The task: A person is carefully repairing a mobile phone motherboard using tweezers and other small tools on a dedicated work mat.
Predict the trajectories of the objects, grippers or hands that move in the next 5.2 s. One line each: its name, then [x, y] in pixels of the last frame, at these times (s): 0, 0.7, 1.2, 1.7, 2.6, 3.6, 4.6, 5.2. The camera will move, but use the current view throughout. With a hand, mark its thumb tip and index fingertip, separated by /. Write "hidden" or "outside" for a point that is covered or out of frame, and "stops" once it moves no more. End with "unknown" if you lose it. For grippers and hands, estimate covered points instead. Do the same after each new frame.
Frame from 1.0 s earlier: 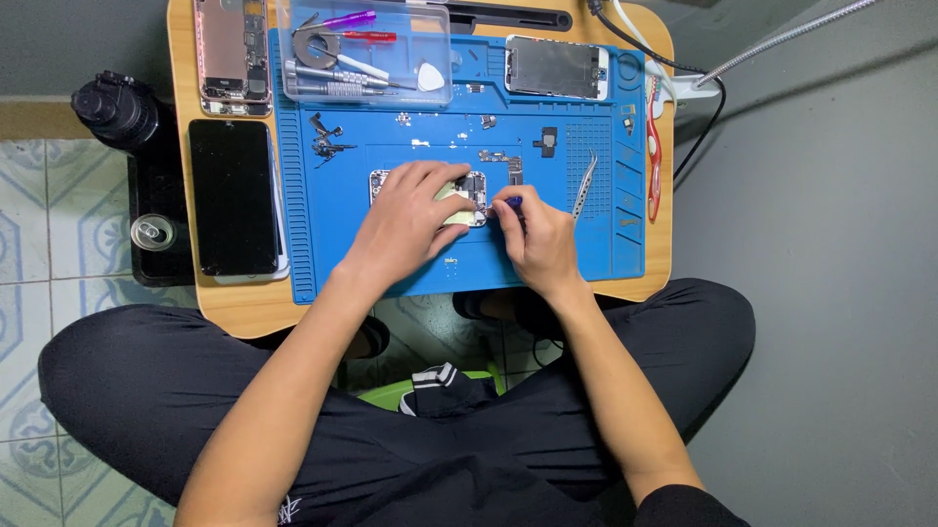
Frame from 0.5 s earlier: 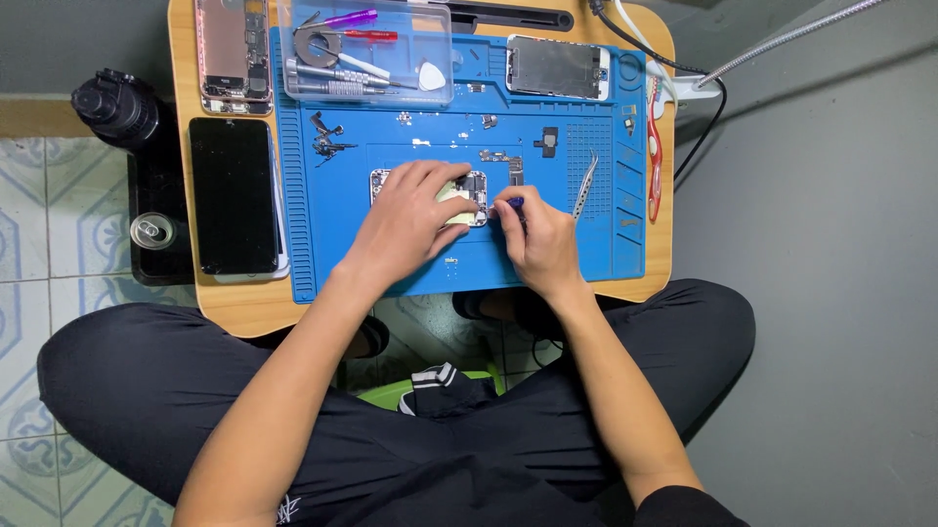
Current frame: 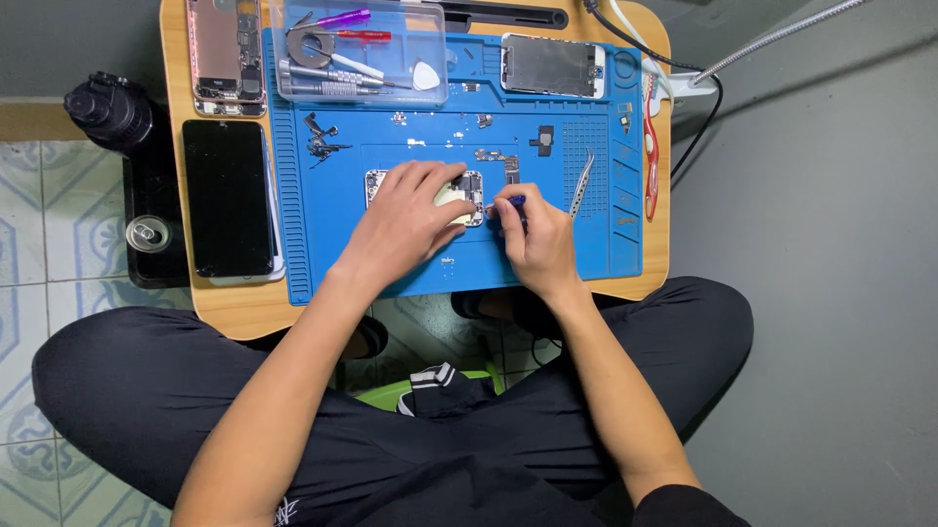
right hand: [503, 197]/[498, 203] [523, 196]/[508, 202] [508, 196]/[501, 205] [505, 197]/[497, 205] [499, 203]/[494, 208] stops

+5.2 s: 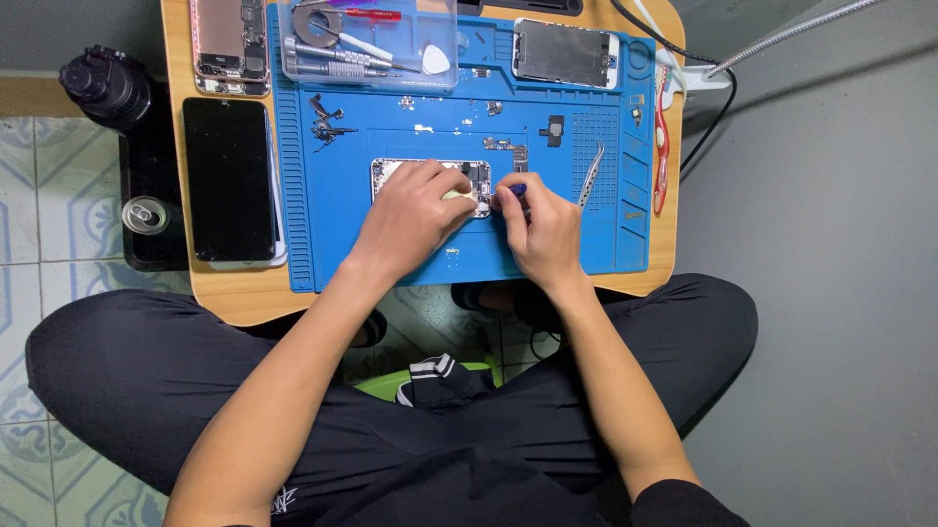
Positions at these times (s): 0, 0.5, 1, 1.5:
blue-handled precision screwdriver: [507, 195] [506, 195] [508, 194] [547, 178]
right hand: [503, 186]/[499, 192] [500, 188]/[498, 196] [505, 184]/[501, 194] [545, 178]/[544, 177]

